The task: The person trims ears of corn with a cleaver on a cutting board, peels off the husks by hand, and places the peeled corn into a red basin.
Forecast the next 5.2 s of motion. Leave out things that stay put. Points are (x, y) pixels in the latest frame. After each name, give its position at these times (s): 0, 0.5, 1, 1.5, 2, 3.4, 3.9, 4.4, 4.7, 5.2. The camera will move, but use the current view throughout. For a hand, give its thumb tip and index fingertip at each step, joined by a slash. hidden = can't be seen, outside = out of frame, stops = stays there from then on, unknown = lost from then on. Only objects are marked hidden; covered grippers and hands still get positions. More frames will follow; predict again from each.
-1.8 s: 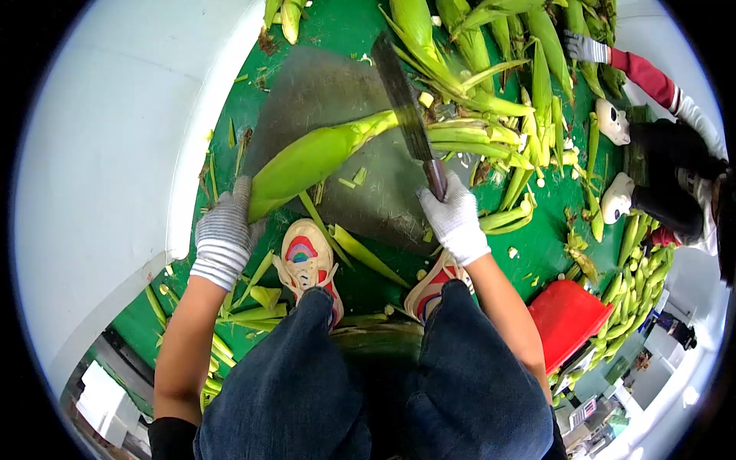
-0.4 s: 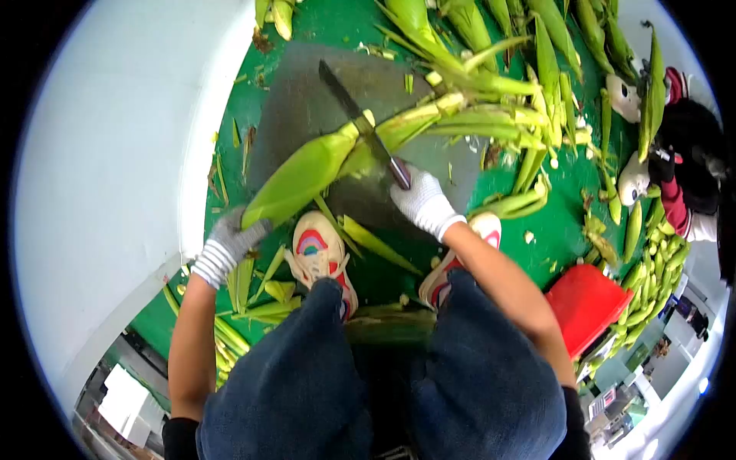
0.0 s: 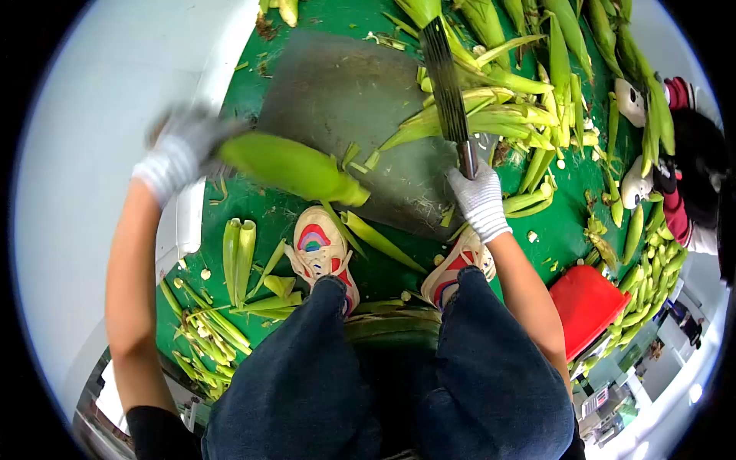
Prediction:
cleaver with patterned blade: (449, 92) (397, 105) (392, 119) (412, 124) (412, 124) (419, 160) (461, 27) (424, 81) (456, 110) (411, 148)
green ear of corn: (287, 167) (331, 116) (328, 127) (365, 134) hidden hidden hidden hidden hidden hidden
green ear of corn: (422, 11) (422, 11) (422, 11) (422, 11) outside (304, 99) (299, 99) (285, 118) (263, 135) (228, 145)
left hand: (229, 169)/(249, 134) (325, 162)/(299, 107) (313, 172)/(306, 112) (395, 191)/(359, 115) outside (232, 108)/(234, 106) (234, 110)/(233, 110) (206, 136)/(217, 134) (166, 133)/(181, 128) (158, 66)/(196, 53)
right hand: (447, 170)/(455, 164) (429, 181)/(443, 174) (405, 163)/(412, 155) (407, 230)/(433, 147) (598, 348)/(597, 344) (448, 219)/(465, 213) (455, 87)/(469, 94) (430, 146)/(436, 144) (445, 187)/(462, 178) (428, 216)/(438, 202)

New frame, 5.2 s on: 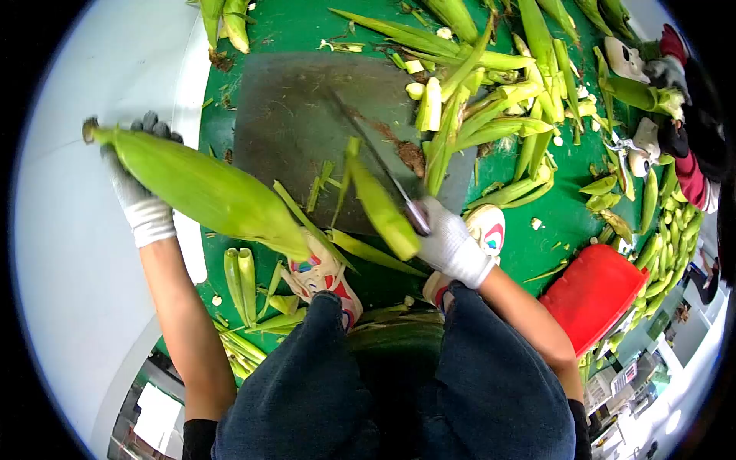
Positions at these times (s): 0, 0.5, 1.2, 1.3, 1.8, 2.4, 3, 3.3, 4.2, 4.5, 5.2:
cleaver with patterned blade: (377, 159) (383, 109) (384, 104) (407, 107) (415, 110) (415, 110) (415, 110) (413, 109) (379, 88) (421, 56) (382, 130)
green ear of corn: (201, 190) (299, 132) (288, 159) (280, 182) (331, 149) hidden hidden hidden hidden hidden hidden
green ear of corn: (212, 16) (212, 16) (212, 16) (212, 16) (212, 16) outside outside (290, 124) (257, 152) (265, 147) (284, 228)
left hand: (115, 141)/(147, 117) (338, 137)/(313, 84) (284, 192)/(271, 157) (276, 210)/(274, 176) (306, 117)/(327, 120) (227, 7)/(190, 5) (176, 6)/(202, 7) (219, 189)/(252, 194) (198, 157)/(200, 197) (198, 153)/(197, 195) (171, 234)/(169, 226)
right hand: (406, 228)/(417, 211) (415, 187)/(435, 173) (407, 177)/(409, 170) (419, 179)/(424, 171) (376, 175)/(349, 181) (613, 371)/(613, 359) (610, 307)/(621, 292) (417, 205)/(444, 192) (414, 177)/(436, 173) (411, 161)/(419, 143) (372, 229)/(358, 190)

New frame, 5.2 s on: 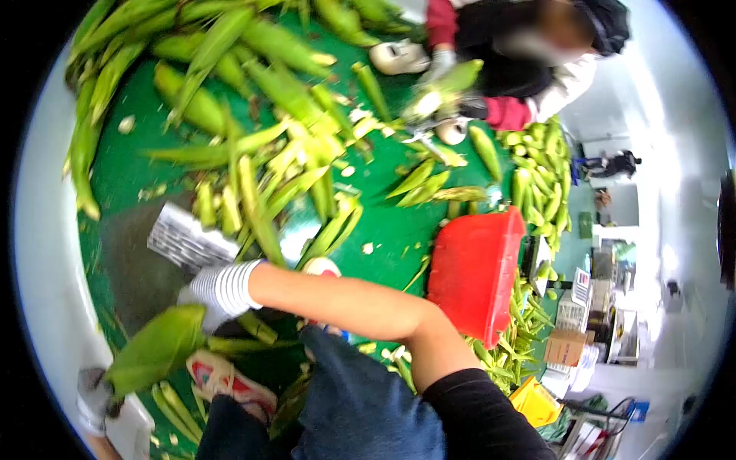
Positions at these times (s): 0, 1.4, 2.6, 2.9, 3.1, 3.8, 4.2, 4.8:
cleaver with patterned blade: (195, 244) (195, 244) (150, 257) (149, 260) (174, 238) (185, 232) stops
green ear of corn: (159, 345) (135, 304) (126, 342) (127, 341) (136, 355) (88, 358) (85, 366) (88, 384)
left hand: (104, 380)/(101, 375) (156, 338)/(135, 317) (134, 350)/(127, 328) (135, 353)/(127, 328) (153, 392)/(132, 350) (125, 358)/(104, 338) (129, 370)/(98, 352) (93, 375)/(94, 375)
right hand: (205, 323)/(187, 300) (248, 283)/(259, 258) (182, 295)/(193, 281) (179, 294)/(186, 279) (203, 278)/(209, 256) (137, 346)/(111, 323) (116, 332)/(114, 327) (118, 370)/(110, 357)

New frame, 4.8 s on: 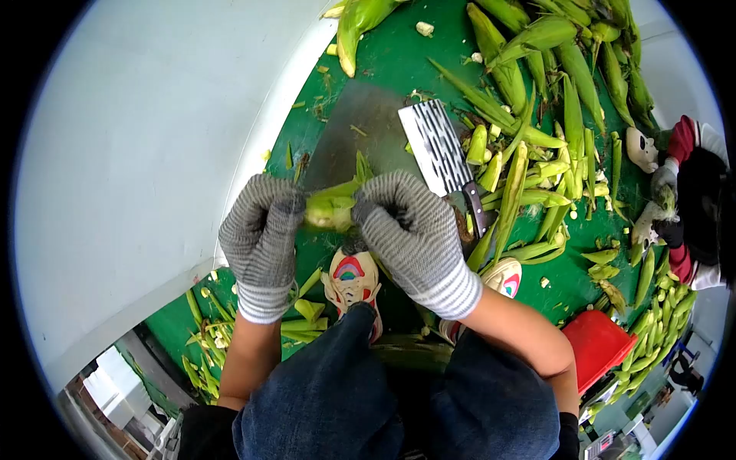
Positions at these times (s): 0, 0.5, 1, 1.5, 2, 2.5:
cleaver with patterned blade: (440, 155) (440, 155) (440, 155) (440, 155) (446, 147) (458, 158)
green ear of corn: (331, 209) (566, 270) (592, 408) hidden hidden hidden
green ear of corn: (363, 16) (394, 13) (373, 33) (409, 177) (377, 180) (358, 176)
left hand: (298, 198)/(297, 199) (370, 55)/(372, 45) (355, 69)/(354, 64) (374, 187)/(388, 143) (303, 206)/(298, 196) (300, 195)/(278, 201)
right hand: (360, 223)/(361, 204) (632, 319)/(630, 293) (598, 435)/(595, 429) (551, 302)/(557, 287) (485, 226)/(484, 221) (476, 237)/(484, 228)

